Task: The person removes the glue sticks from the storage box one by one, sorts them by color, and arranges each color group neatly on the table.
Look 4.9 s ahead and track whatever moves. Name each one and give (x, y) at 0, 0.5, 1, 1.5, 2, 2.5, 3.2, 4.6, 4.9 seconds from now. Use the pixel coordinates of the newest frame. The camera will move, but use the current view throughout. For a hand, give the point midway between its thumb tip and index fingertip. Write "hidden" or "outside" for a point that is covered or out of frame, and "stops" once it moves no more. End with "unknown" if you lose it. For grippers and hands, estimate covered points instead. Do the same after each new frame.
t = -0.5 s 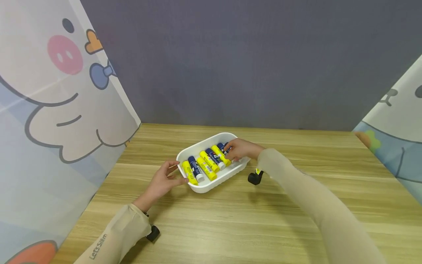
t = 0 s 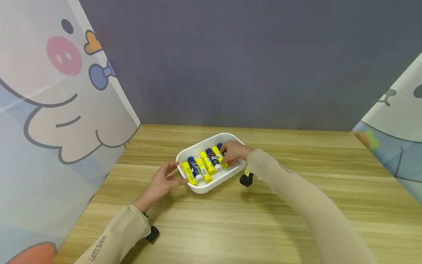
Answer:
yellow glue stick: (220, 156) (220, 157) (221, 153) (225, 149) (234, 144) (246, 140) (266, 141) (267, 155) (268, 155)
right hand: (220, 160) (220, 159) (223, 155) (228, 150) (238, 146) (251, 142) (270, 143) (270, 158) (270, 158)

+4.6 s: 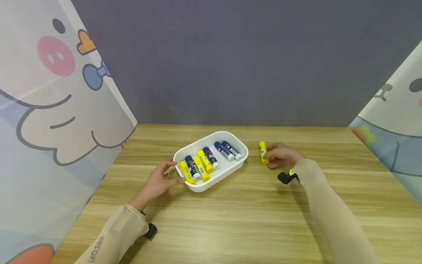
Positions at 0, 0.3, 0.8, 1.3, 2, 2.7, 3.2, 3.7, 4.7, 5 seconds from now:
right hand: (267, 156) (267, 155) (268, 155) (269, 152) (257, 141) (228, 142) (210, 153) (205, 158) (203, 163) (203, 162)

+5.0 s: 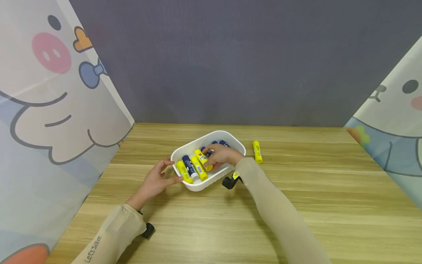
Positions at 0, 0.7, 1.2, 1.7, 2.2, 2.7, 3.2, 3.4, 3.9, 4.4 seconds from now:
yellow glue stick: (203, 159) (209, 150) (217, 144) (229, 137) (244, 134) (254, 135) (263, 138) (266, 141) (268, 148) (268, 150)
right hand: (201, 162) (207, 152) (217, 145) (231, 137) (245, 135) (257, 135) (266, 139) (269, 141) (271, 148) (271, 151)

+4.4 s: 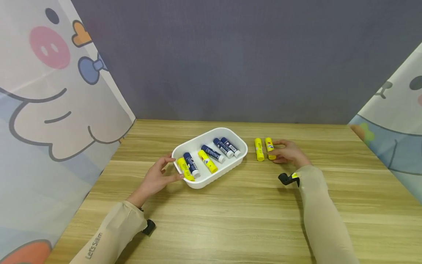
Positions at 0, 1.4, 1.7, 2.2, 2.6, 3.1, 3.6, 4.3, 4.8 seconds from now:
right hand: (273, 149) (275, 152) (277, 151) (275, 143) (262, 139) (242, 140) (221, 144) (205, 158) (204, 164)

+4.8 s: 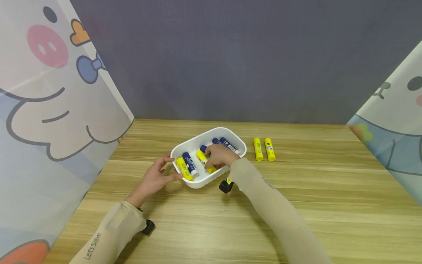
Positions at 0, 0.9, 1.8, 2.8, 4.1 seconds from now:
yellow glue stick: (206, 161) (207, 157) (222, 144) (246, 137) (274, 139)
right hand: (203, 163) (205, 158) (221, 145) (249, 136) (278, 138)

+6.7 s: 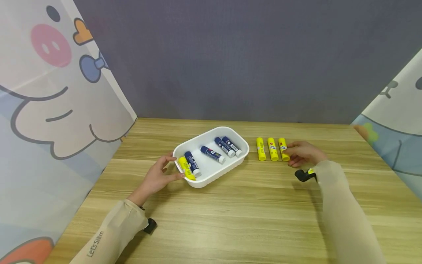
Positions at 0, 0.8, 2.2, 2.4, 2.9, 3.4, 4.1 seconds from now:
right hand: (289, 150) (292, 149) (253, 137) (243, 139) (214, 147) (187, 164) (183, 171)

